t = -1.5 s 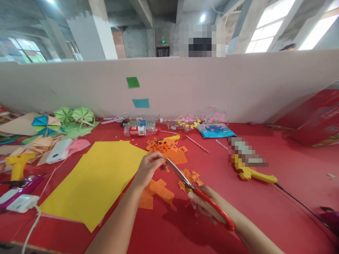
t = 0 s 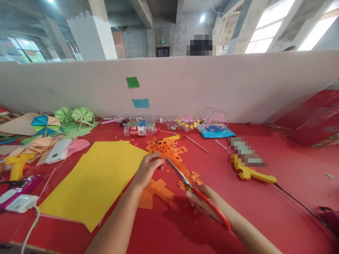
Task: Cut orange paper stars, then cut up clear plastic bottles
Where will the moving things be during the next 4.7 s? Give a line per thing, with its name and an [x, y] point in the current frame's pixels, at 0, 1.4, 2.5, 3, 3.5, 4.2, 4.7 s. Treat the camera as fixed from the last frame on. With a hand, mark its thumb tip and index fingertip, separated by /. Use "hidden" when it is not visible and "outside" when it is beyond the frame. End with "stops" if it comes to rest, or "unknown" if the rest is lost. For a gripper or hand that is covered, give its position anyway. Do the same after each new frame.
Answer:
red-handled scissors: [194, 190] [193, 190] [193, 189] [193, 190] [192, 190] [193, 189] [211, 172]
orange paper strip: [172, 155] [164, 151] [177, 152] [177, 153] [177, 155] [177, 155] [193, 176]
small orange paper star: hidden hidden hidden hidden hidden [166, 162] [184, 181]
left hand: [163, 159]/[163, 168] [162, 160]/[162, 168] [164, 160]/[165, 167] [165, 161]/[165, 168] [164, 162]/[165, 168] [164, 162]/[165, 169] [186, 180]/[187, 187]
right hand: [182, 191]/[193, 205] [181, 193]/[194, 206] [185, 191]/[193, 206] [183, 189]/[193, 206] [181, 193]/[192, 207] [182, 191]/[194, 206] [194, 175]/[206, 194]

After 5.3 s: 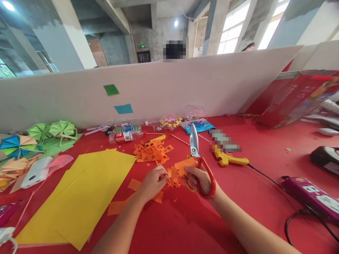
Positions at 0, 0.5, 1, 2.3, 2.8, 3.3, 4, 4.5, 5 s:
red-handled scissors: [200, 162] [195, 165] [195, 163] [179, 171] [181, 178] [184, 180] stops
orange paper strip: [185, 167] [180, 171] [177, 170] [152, 163] [145, 160] stops
left hand: [168, 176]/[165, 182] [173, 174]/[174, 175] [162, 164]/[167, 167] [159, 163]/[160, 173] [152, 162]/[154, 167] [150, 162]/[152, 169] [152, 162]/[150, 162] [153, 163]/[152, 165] [153, 164]/[152, 164]
right hand: [184, 166]/[197, 183] [179, 172]/[193, 186] [182, 167]/[192, 180] [178, 174]/[189, 175] [172, 186]/[187, 186] [176, 189]/[192, 190] [175, 191]/[193, 190] [175, 189]/[189, 197] [176, 189]/[190, 197]

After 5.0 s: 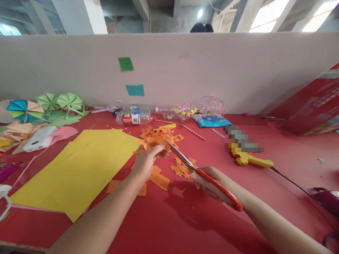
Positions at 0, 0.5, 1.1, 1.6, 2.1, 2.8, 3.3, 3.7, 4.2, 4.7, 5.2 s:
orange paper strip: [156, 143] [154, 142] [154, 142] [159, 143] [159, 143] [158, 142] [155, 137] [154, 131] [156, 131] [157, 132] [159, 132]
left hand: [164, 145]/[162, 146] [163, 145]/[162, 147] [162, 145]/[161, 148] [168, 145]/[167, 145] [166, 145]/[164, 147] [166, 145]/[166, 147] [158, 140]/[155, 143] [160, 138]/[160, 140] stops

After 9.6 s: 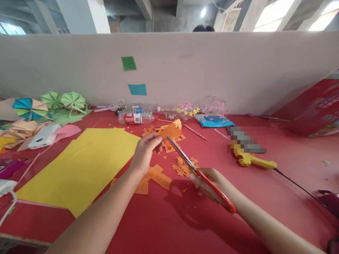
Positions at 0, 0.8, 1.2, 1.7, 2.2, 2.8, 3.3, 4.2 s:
orange paper strip: [171, 131] [173, 136] [174, 138] [173, 138] [172, 132] [173, 131] [174, 131] [175, 141]
left hand: [162, 138]/[162, 143] [163, 140]/[163, 146] [163, 140]/[161, 146] [161, 141]/[161, 147] [165, 143]/[166, 151] [166, 144]/[167, 151] [164, 142]/[165, 150] [163, 141]/[164, 147]

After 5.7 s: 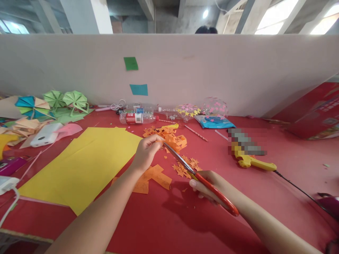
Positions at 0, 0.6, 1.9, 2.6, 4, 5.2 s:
orange paper strip: [174, 142] [181, 144] [172, 142] [170, 142] [181, 147] [181, 143]

